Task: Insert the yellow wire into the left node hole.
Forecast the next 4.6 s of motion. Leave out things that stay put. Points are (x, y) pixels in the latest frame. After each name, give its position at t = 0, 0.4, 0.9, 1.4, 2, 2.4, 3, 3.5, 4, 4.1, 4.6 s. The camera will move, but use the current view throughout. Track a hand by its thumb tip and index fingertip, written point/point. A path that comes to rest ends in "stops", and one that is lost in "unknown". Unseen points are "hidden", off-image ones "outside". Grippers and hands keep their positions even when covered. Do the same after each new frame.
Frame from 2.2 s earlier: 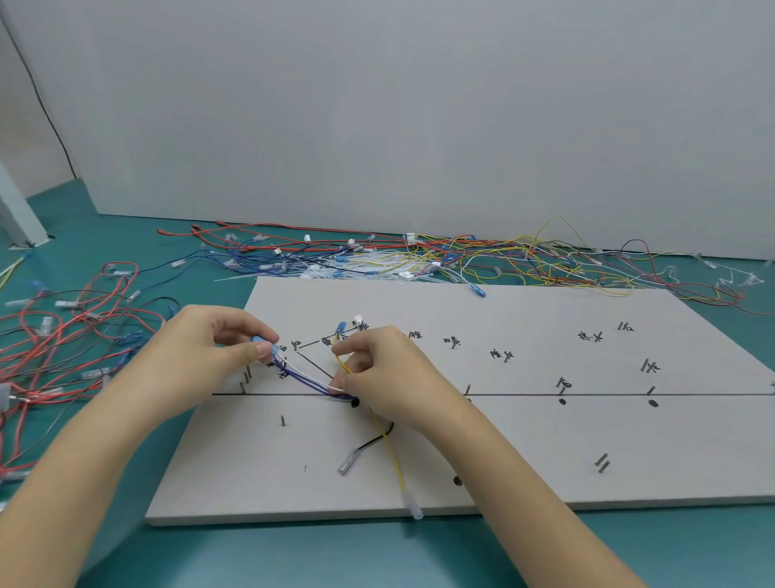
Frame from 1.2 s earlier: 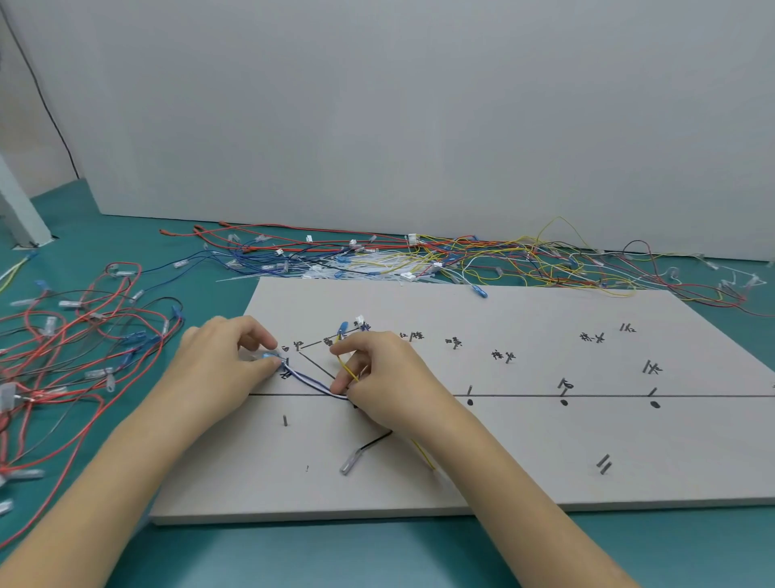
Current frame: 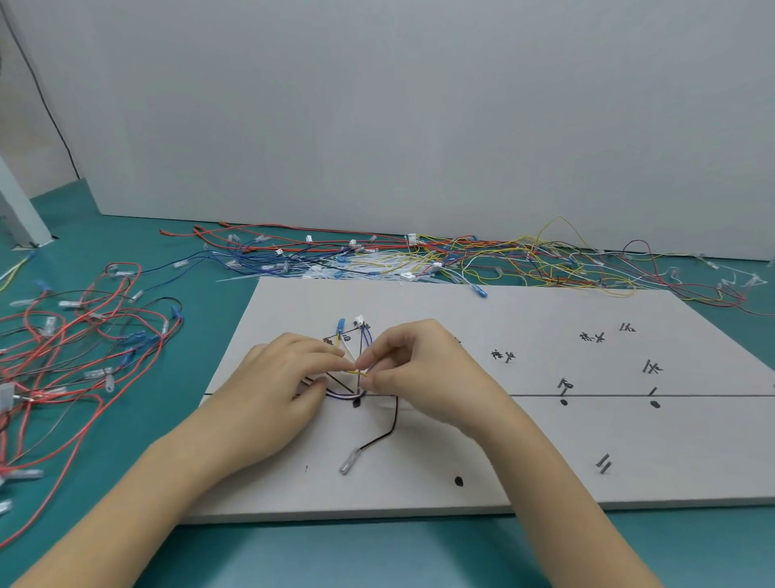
yellow wire: (361, 372) (376, 394) (376, 387) (384, 400) (387, 398) (395, 394) stops
left hand: (319, 376)/(357, 367) (326, 381)/(365, 386) (363, 376)/(355, 401) (383, 388)/(383, 366) (378, 394)/(392, 383) (380, 401)/(388, 399) (385, 392)/(396, 387) (390, 386)/(403, 375) (392, 389)/(408, 380) stops
right hand: (364, 381)/(356, 372) (402, 374)/(410, 380) (421, 325)/(415, 323) (414, 325)/(409, 326) (413, 321)/(409, 322) (413, 326)/(407, 326) (401, 317)/(394, 310) (402, 325)/(393, 321) (397, 322)/(385, 324) (395, 323)/(383, 324) (391, 325)/(382, 329)

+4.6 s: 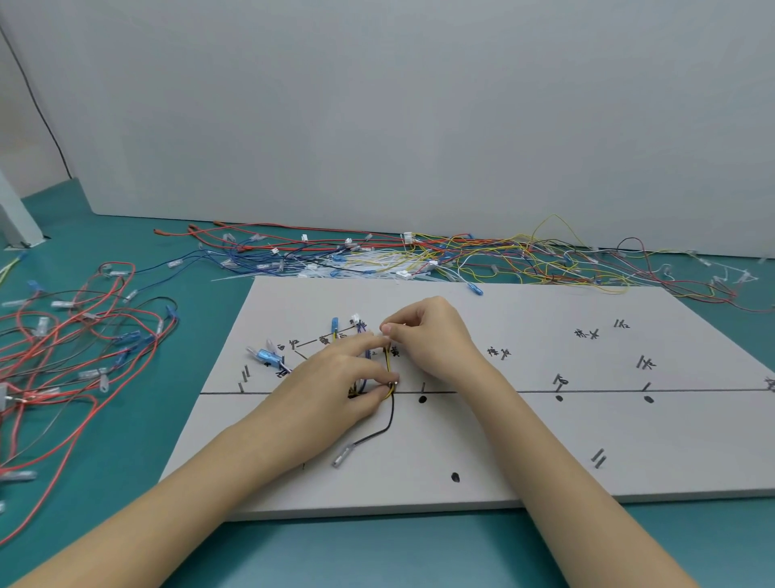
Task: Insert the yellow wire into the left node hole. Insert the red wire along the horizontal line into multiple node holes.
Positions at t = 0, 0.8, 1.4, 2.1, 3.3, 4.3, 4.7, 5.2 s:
yellow wire: (391, 390) (371, 399) stops
long red wire: hidden hidden hidden (314, 241) (316, 244) (317, 184) (293, 182) (359, 211)
left hand: (389, 385)/(404, 380) (362, 351)/(384, 349) (246, 324)/(241, 308) (263, 270)/(258, 270) (267, 254)/(267, 264) (283, 180)/(249, 152) (256, 163)/(247, 151) (355, 242)/(352, 230)
right hand: (387, 323)/(378, 328) (389, 322)/(383, 333) (395, 327)/(380, 325) (392, 331)/(378, 331) (393, 333)/(381, 333) (393, 332)/(381, 330) (393, 332)/(381, 331) (418, 295)/(398, 292)

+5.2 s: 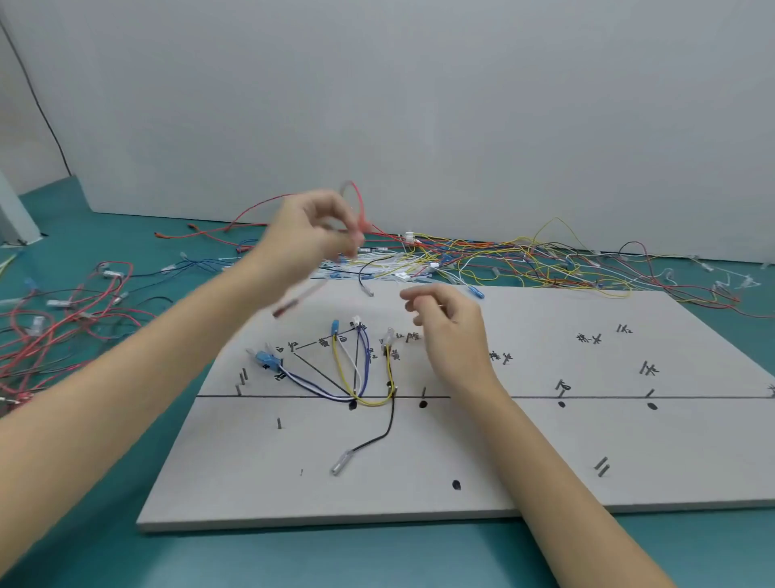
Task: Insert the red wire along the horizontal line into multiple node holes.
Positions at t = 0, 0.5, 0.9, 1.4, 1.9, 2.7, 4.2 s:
long red wire: (360, 212) (432, 277) (356, 286) (450, 219) (455, 235) (458, 351) (490, 389)
left hand: (356, 243)/(353, 231) (402, 336)/(404, 324) (390, 258)/(372, 244) (330, 209)/(330, 221) (222, 211)/(232, 249) (244, 300)/(218, 325) (237, 352)/(245, 362)
right hand: (419, 298)/(399, 295) (433, 286)/(406, 299) (364, 304)/(340, 302) (508, 239)/(464, 258) (525, 244)/(509, 256) (400, 342)/(391, 322) (413, 382)/(421, 392)

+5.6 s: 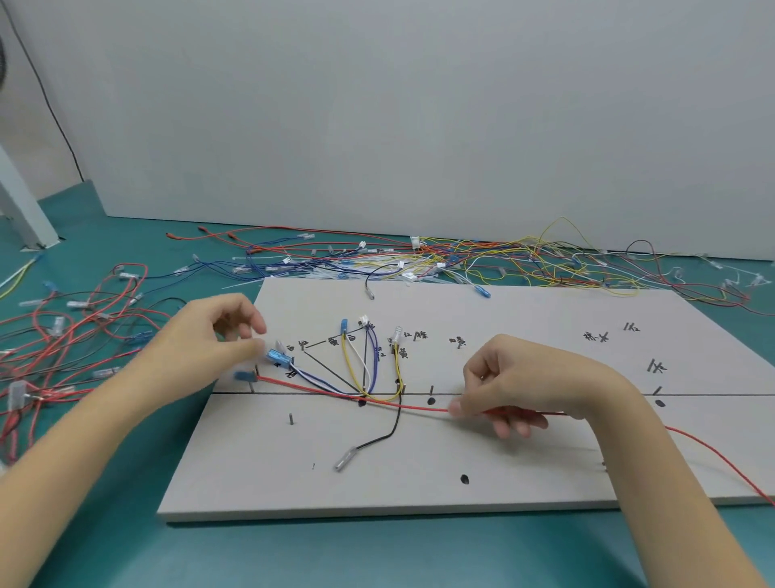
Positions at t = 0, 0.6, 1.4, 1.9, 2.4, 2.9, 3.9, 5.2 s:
white wiring board: (496, 393) (496, 393) (496, 393) (496, 393) (486, 390) (430, 378) stops
long red wire: (496, 412) (492, 396) (504, 395) (503, 394) (492, 390) (433, 379) (395, 380) (414, 384)
left hand: (262, 347)/(262, 337) (401, 362)/(412, 367) (454, 394)/(443, 390) (442, 389)/(434, 391) (427, 383)/(422, 386) (369, 369)/(366, 372) (496, 376)/(501, 380) (499, 382)/(518, 380)
right hand: (448, 409)/(488, 407) (500, 397)/(517, 394) (545, 400)/(560, 386) (564, 399)/(567, 389) (549, 391)/(547, 368) (496, 383)/(496, 372) (564, 369)/(540, 353) (586, 317)/(628, 284)

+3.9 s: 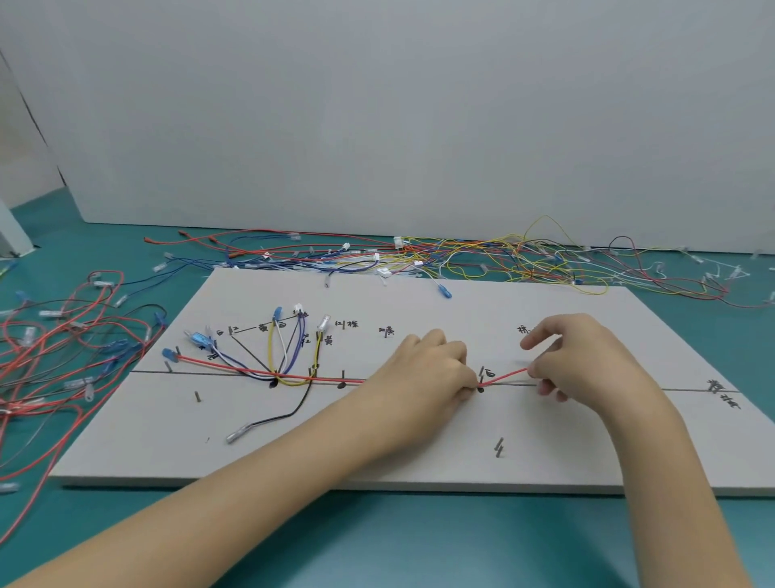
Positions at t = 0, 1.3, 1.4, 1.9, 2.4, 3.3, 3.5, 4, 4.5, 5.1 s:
long red wire: (375, 382) (395, 386) (395, 385) (398, 384) (400, 384) (402, 383) (402, 384) (391, 387) (408, 390) (408, 390)
left hand: (475, 375)/(481, 379) (479, 381)/(499, 378) (480, 381)/(500, 380) (516, 412)/(522, 379) (507, 399)/(526, 381) (516, 409)/(524, 381) (515, 408)/(522, 379) (493, 380)/(495, 348) (390, 307)/(395, 311) (326, 339)/(314, 338)
right hand: (544, 367)/(520, 352) (565, 314)/(606, 280) (578, 310)/(581, 289) (612, 353)/(593, 347) (564, 336)/(556, 335) (578, 335)/(569, 335) (574, 336)/(567, 335) (569, 318)/(563, 332) (496, 312)/(501, 323) (433, 336)/(431, 346)

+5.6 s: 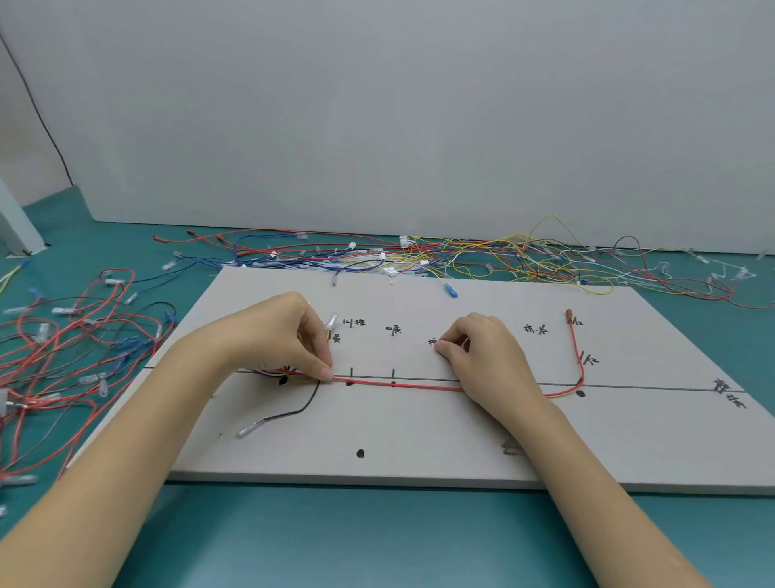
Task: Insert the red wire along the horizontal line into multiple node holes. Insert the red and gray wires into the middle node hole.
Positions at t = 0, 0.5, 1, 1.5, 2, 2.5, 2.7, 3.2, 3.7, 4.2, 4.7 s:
white wiring board: (417, 379) (416, 379) (450, 389) (503, 388) stops
long red wire: (414, 387) (416, 386) (446, 396) (496, 395) (509, 406) stops
red and gray wires: hidden hidden hidden hidden hidden hidden (101, 317) (254, 323) (325, 298) (331, 269) (366, 263)
left hand: (335, 380)/(331, 370) (333, 379)/(331, 371) (366, 384)/(364, 378) (420, 382)/(415, 385) (306, 276)/(305, 287) (165, 320)/(164, 305) (165, 312)/(182, 297) (354, 283)/(370, 271) (345, 294)/(362, 275) (330, 283)/(319, 305) (220, 216)/(198, 265)
right hand: (438, 336)/(441, 346) (438, 336)/(442, 343) (470, 349)/(470, 355) (513, 353)/(513, 356) (514, 350)/(516, 358) (513, 350)/(516, 358) (513, 350)/(514, 358) (368, 335)/(361, 297) (384, 262)/(364, 268) (549, 220)/(530, 218) (618, 281)/(629, 265)

